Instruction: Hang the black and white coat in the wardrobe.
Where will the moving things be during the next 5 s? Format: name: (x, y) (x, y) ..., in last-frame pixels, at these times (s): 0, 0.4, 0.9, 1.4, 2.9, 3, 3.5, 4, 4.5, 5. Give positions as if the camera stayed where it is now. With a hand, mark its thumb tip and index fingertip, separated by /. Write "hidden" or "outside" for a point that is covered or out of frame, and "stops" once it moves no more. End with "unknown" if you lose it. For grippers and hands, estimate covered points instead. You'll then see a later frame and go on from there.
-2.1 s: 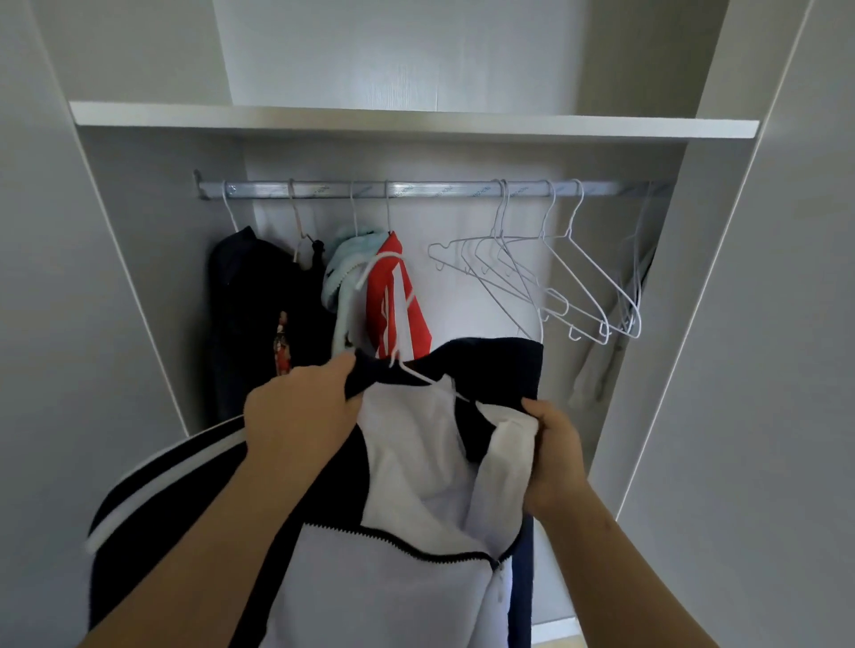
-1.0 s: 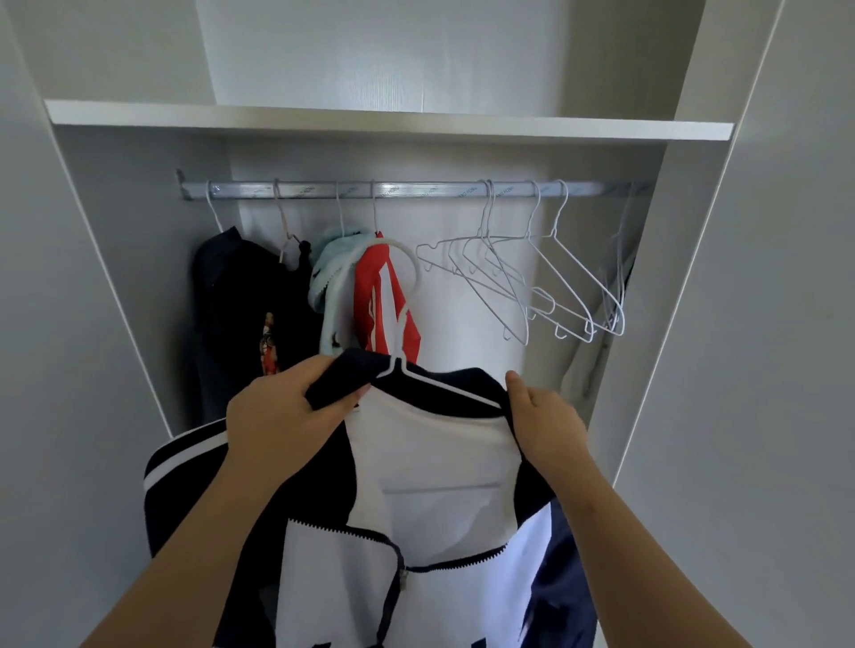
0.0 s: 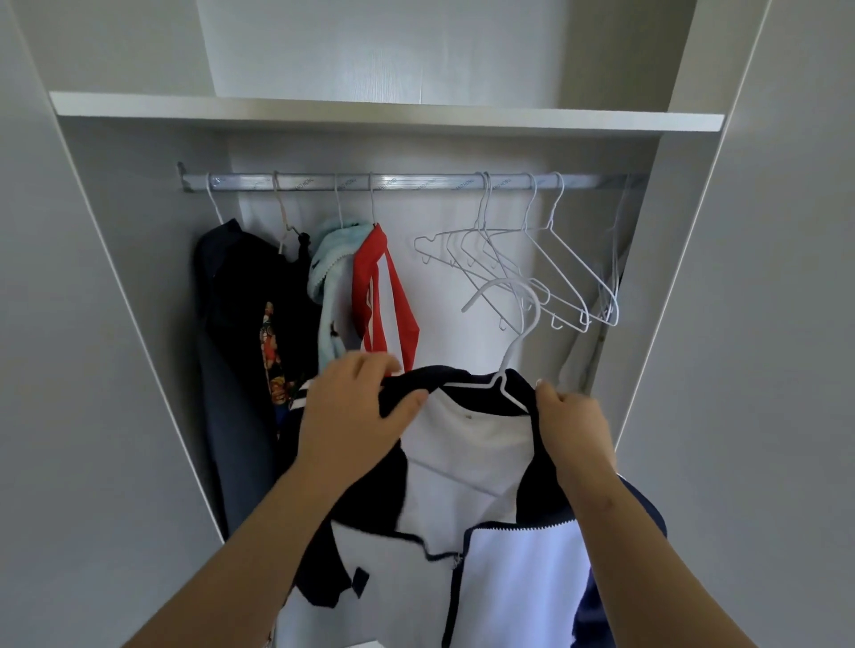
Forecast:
black and white coat: (448, 514) (475, 514) (539, 540) (584, 534) (419, 293) (416, 300) (411, 314) (418, 340) (428, 364) (428, 364)
white wire hanger: (501, 379) (549, 391) (578, 407) (568, 399) (409, 201) (407, 209) (408, 218) (413, 218) (413, 218) hidden
left hand: (425, 382)/(402, 377) (456, 355)/(440, 366) (523, 355)/(505, 362) (487, 388)/(497, 393) (380, 266)/(379, 257) (380, 266)/(378, 257) (380, 266)/(382, 257) (385, 296)/(393, 288) (444, 393)/(450, 387) (515, 566)/(527, 563)
right hand: (546, 391)/(552, 424) (592, 400)/(611, 433) (669, 439)/(693, 481) (609, 467)/(616, 489) (421, 232)/(416, 236) (417, 241)/(411, 243) (413, 249)/(409, 259) (425, 301)/(423, 305) (481, 416)/(476, 418) (569, 608)/(564, 612)

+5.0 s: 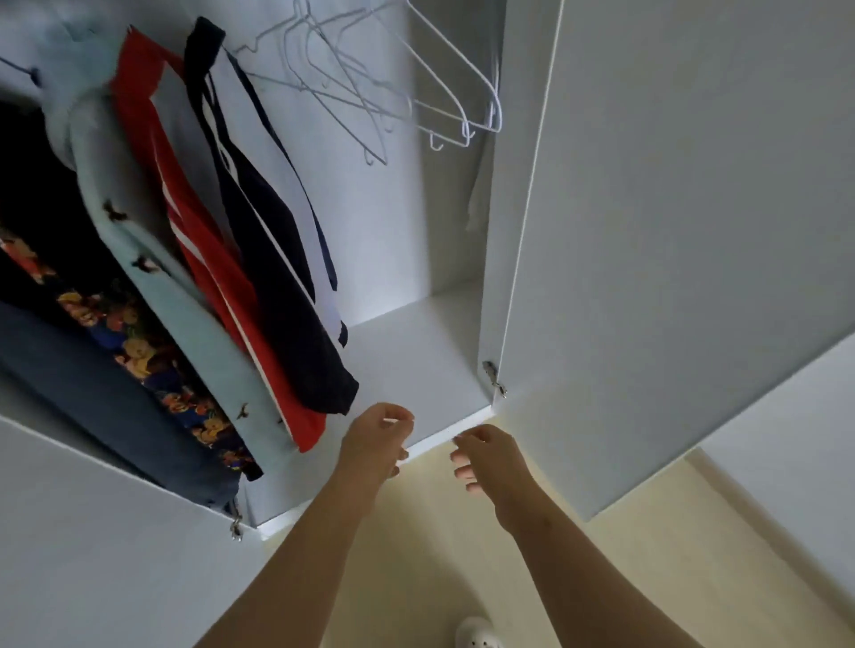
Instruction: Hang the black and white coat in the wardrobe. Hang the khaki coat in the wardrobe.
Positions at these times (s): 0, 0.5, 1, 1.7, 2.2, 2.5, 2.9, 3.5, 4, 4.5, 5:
left hand: (403, 421)/(414, 415) (530, 628)/(542, 633) outside unknown
right hand: (460, 440)/(454, 446) outside unknown

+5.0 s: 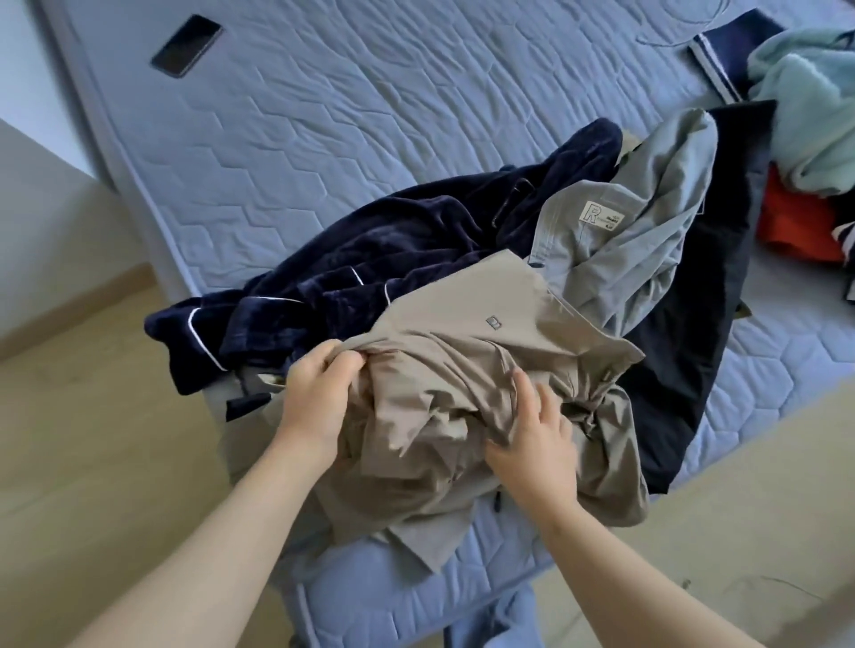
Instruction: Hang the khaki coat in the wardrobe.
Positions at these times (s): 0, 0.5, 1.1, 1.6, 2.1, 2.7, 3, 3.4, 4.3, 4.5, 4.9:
khaki coat: (454, 408) (428, 410) (398, 426) (257, 448) hidden hidden hidden hidden hidden hidden hidden
left hand: (356, 355)/(357, 373) (401, 412)/(329, 340) (300, 339)/(328, 348) unknown
right hand: (486, 436)/(514, 363) (442, 376)/(432, 395) (431, 403)/(468, 397) outside unknown

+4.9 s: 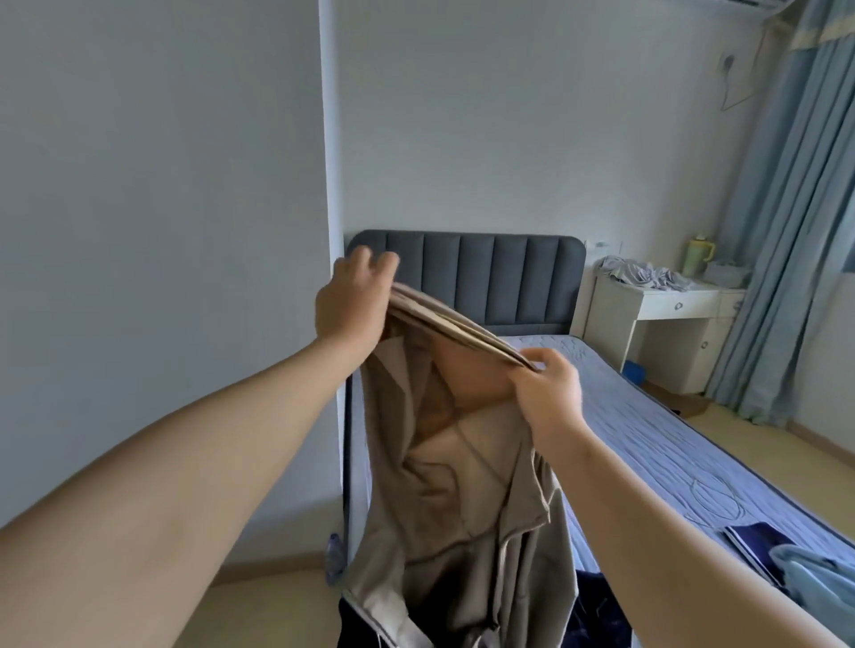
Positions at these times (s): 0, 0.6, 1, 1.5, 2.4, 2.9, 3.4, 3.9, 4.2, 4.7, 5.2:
khaki coat: (461, 474) (460, 461) (433, 455) (367, 470) (313, 539) outside outside hidden hidden hidden hidden
left hand: (368, 288)/(377, 264) (447, 259)/(460, 251) (445, 407)/(450, 400) (363, 311)/(376, 319) (255, 476)/(281, 466) (72, 501)/(50, 524) outside unknown
right hand: (516, 366)/(510, 352) (450, 375)/(450, 386) (477, 259)/(449, 273) (385, 374)/(382, 386) (377, 367)/(357, 374) (357, 536)/(379, 527) outside unknown

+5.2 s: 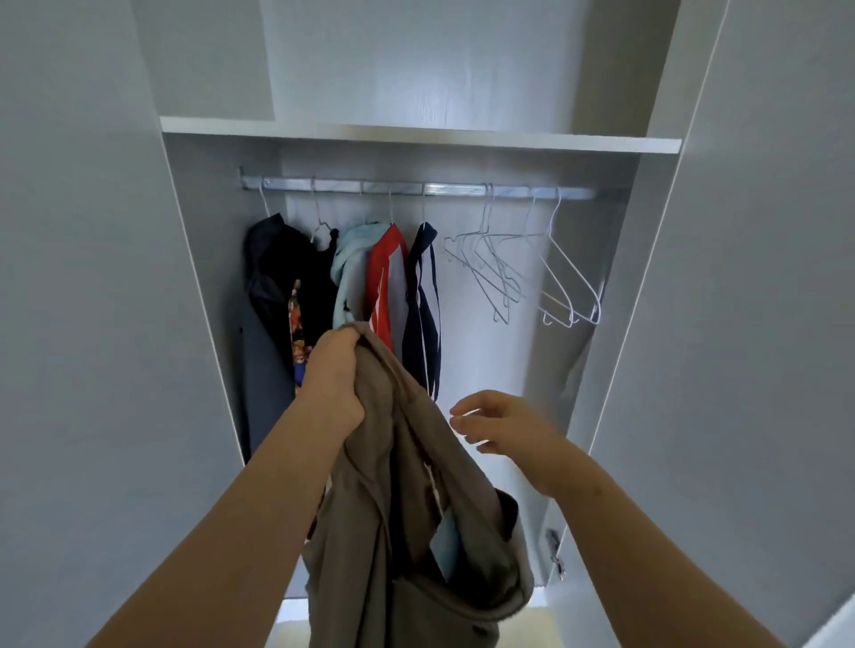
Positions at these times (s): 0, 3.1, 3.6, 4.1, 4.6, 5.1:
khaki coat: (407, 501) hidden hidden (421, 324) (412, 343) (433, 394)
white wire hanger: (481, 236) (481, 236) (479, 228) (466, 207) (455, 259) (490, 355)
right hand: (448, 421)/(448, 417) (513, 278)/(496, 286) (481, 267)/(495, 261) (470, 257)/(464, 259) (450, 319)/(468, 322) (483, 347)/(495, 361)

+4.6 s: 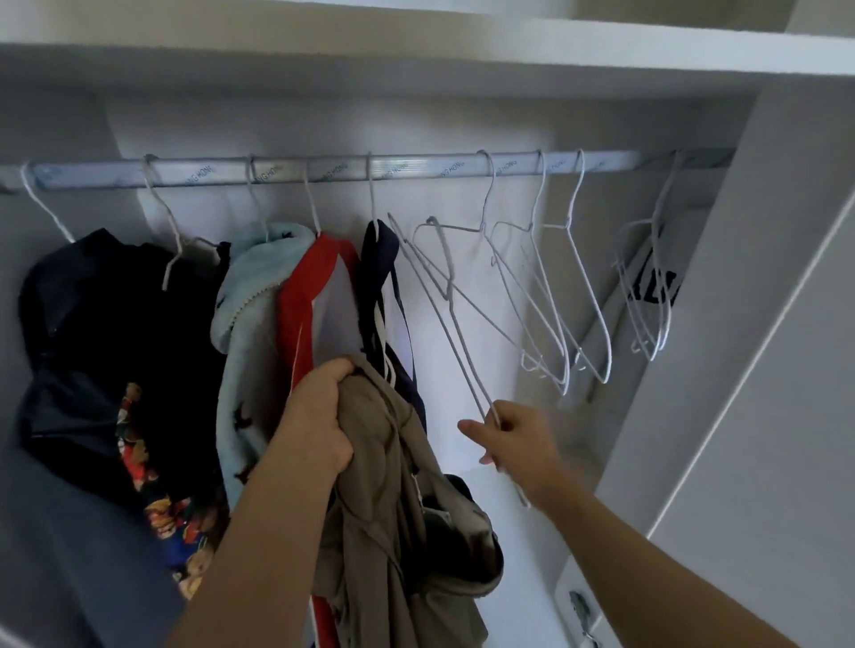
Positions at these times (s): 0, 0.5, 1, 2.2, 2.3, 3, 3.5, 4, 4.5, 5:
khaki coat: (401, 514) outside outside outside outside outside outside outside outside outside
white wire hanger: (449, 297) (578, 527) outside outside (749, 480) (495, 450) (498, 610) (579, 520) (705, 584) (622, 508)
left hand: (360, 370)/(368, 373) (428, 447)/(440, 462) (389, 512)/(385, 502) (746, 598)/(616, 547) (764, 575)/(590, 484) (448, 624)/(393, 501) outside/(335, 635) (516, 572)/(491, 506) (581, 625)/(549, 567) (275, 529)/(265, 595)
right hand: (460, 425)/(500, 437) (549, 510)/(586, 555) (744, 622)/outside outside outside (627, 586)/(628, 570) (660, 533)/(667, 533) (743, 512)/(733, 504) (709, 521)/(845, 624) (675, 513)/(718, 588)

